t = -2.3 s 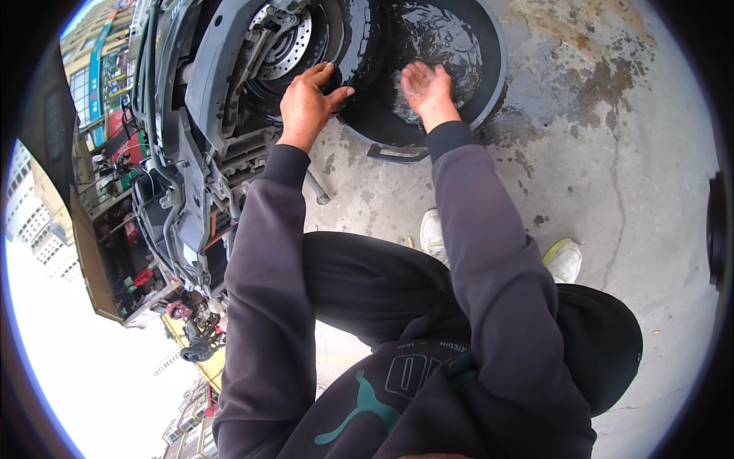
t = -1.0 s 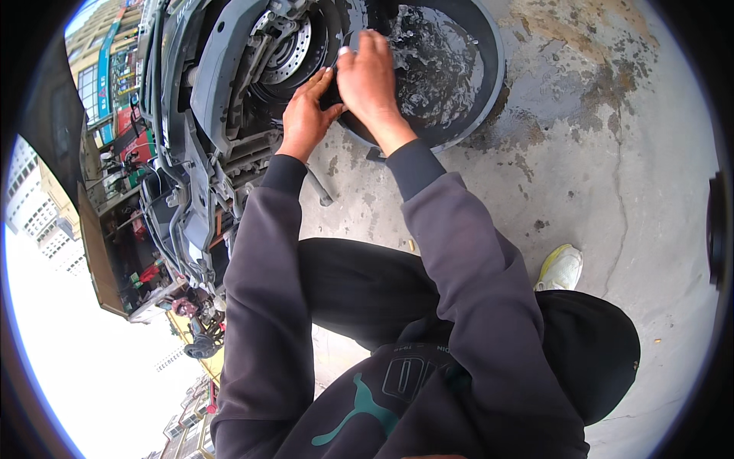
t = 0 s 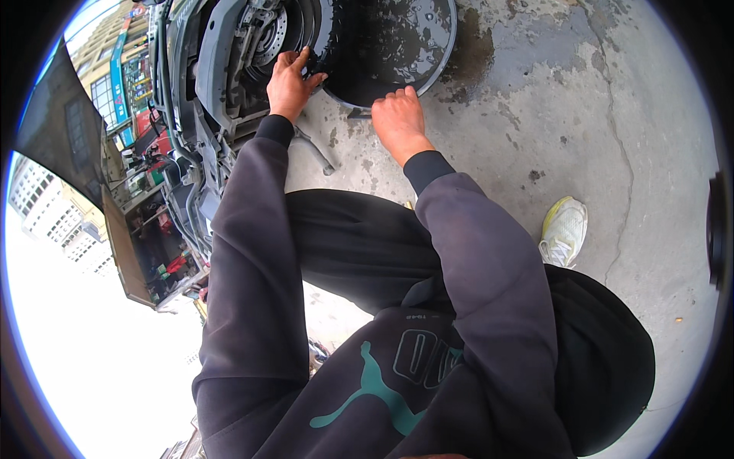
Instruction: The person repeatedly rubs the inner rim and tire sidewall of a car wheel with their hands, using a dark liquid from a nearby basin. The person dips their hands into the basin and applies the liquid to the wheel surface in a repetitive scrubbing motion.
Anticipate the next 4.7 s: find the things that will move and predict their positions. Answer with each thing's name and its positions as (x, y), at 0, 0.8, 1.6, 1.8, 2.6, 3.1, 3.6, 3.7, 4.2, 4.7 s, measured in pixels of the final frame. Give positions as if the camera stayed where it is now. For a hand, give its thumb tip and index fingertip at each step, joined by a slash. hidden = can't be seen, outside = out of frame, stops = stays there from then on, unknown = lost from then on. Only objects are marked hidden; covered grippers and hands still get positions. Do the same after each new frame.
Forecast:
left hand: (323, 75)/(305, 48) (352, 92)/(317, 60) (343, 83)/(317, 45) (317, 98)/(292, 68) (325, 85)/(291, 65) (349, 40)/(310, 47) (347, 50)/(313, 31) (347, 50)/(313, 31) (343, 56)/(319, 34) (336, 77)/(303, 52)
right hand: (385, 112)/(387, 113) (386, 112)/(388, 112) (391, 115)/(399, 106) (389, 115)/(396, 107) (385, 115)/(388, 113) (382, 120)/(386, 119) (404, 37)/(414, 33) (422, 26)/(429, 29) (319, 31)/(323, 34) (425, 11)/(432, 14)

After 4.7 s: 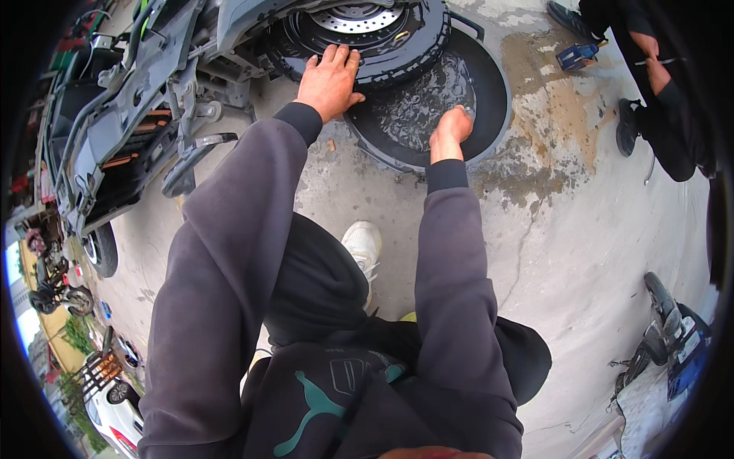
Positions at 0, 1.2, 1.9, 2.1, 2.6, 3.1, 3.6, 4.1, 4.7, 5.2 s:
scooter wheel with black tire and brake disc: (360, 30) (364, 40) (354, 27) (348, 22) (349, 20) (346, 20) (346, 21) (350, 21) (360, 21) (358, 21)
left hand: (354, 95)/(354, 50) (334, 95)/(349, 51) (340, 94)/(338, 52) (333, 94)/(329, 53) (324, 95)/(326, 52) (324, 96)/(323, 51) (325, 97)/(326, 52) (336, 97)/(331, 49) (378, 84)/(376, 30) (379, 86)/(377, 31)
right hand: (455, 104)/(452, 106) (403, 99)/(388, 96) (362, 111)/(375, 90) (344, 142)/(361, 146) (342, 153)/(361, 154) (340, 155)/(359, 157) (341, 155)/(360, 156) (344, 155)/(364, 157) (347, 156)/(368, 161) (348, 156)/(370, 160)

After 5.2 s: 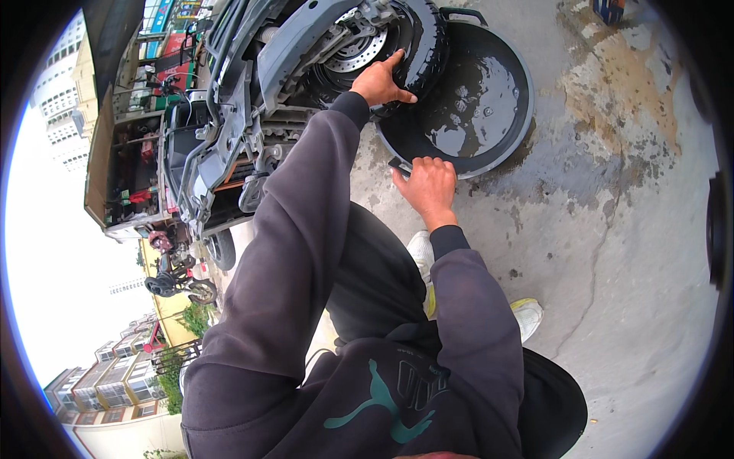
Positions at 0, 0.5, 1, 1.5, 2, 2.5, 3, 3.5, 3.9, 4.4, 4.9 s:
left hand: (413, 102)/(398, 51) (409, 72)/(406, 49) (390, 68)/(401, 56) (401, 79)/(403, 64) (401, 65)/(393, 63) (396, 69)/(387, 69) (415, 57)/(409, 59) (401, 64)/(400, 59) (396, 64)/(395, 59) (396, 66)/(393, 65) (404, 64)/(403, 60)

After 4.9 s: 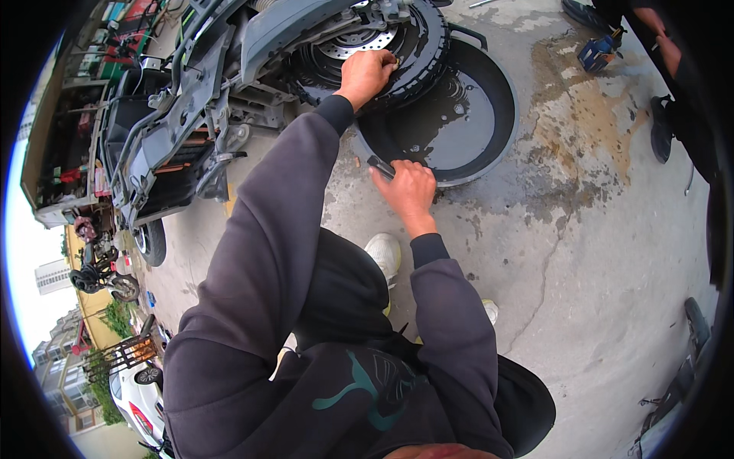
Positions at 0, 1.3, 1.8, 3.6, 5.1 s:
scooter wheel with black tire and brake disc: (367, 48) (370, 53) (372, 54) (381, 52) (363, 79)
left hand: (396, 65)/(395, 61) (356, 107)/(351, 74) (356, 110)/(363, 76) (357, 196)/(347, 181) (339, 200)/(337, 190)
right hand: (375, 170)/(397, 167) (375, 168)/(398, 165) (369, 166)/(393, 166) (357, 97)/(384, 75) (349, 145)/(358, 123)

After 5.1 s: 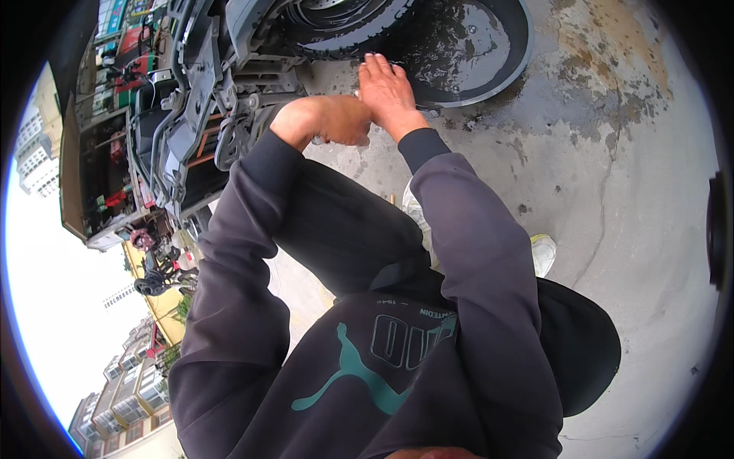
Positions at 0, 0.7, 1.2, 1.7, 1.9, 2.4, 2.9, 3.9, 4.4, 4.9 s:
scooter wheel with black tire and brake disc: (342, 16) (342, 16) outside outside outside outside outside outside outside outside
left hand: (362, 140)/(361, 132) (382, 87)/(379, 76) (370, 53)/(357, 43) (363, 55)/(343, 33) (361, 56)/(342, 34) (355, 57)/(340, 26) (362, 58)/(346, 32) (358, 51)/(340, 25) (377, 52)/(352, 17) (418, 22)/(380, 7)
right hand: (367, 87)/(371, 64) (399, 105)/(413, 97) (406, 104)/(406, 102) (397, 104)/(405, 102) (388, 104)/(404, 101) (415, 63)/(424, 66) (475, 44)/(454, 39) (378, 73)/(383, 54) (513, 54)/(525, 55) (514, 59)/(526, 58)

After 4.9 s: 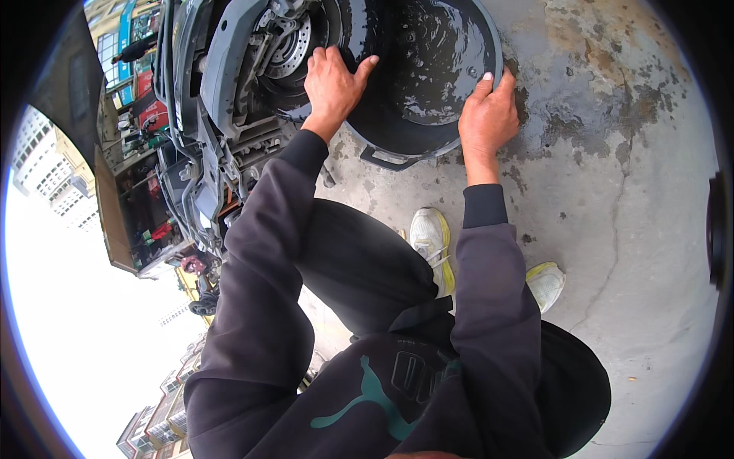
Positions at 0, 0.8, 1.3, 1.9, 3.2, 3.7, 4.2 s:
scooter wheel with black tire and brake disc: (310, 48) (316, 44) (309, 59) (314, 56) (294, 60) stops
round dark plastic basin with handles: (422, 71) (423, 61) (423, 61) (423, 61) (418, 53) (403, 69) (439, 83)
left hand: (376, 60)/(335, 53) (330, 102)/(314, 71) (335, 108)/(317, 75) (317, 117)/(301, 87) (342, 130)/(333, 127) (354, 113)/(352, 115) (392, 142)/(385, 135)
right hand: (486, 76)/(501, 69) (445, 71)/(449, 68) (439, 58)/(414, 61) (346, 113)/(322, 94) (478, 85)/(482, 72) (459, 120)/(481, 92) (514, 129)/(513, 94)

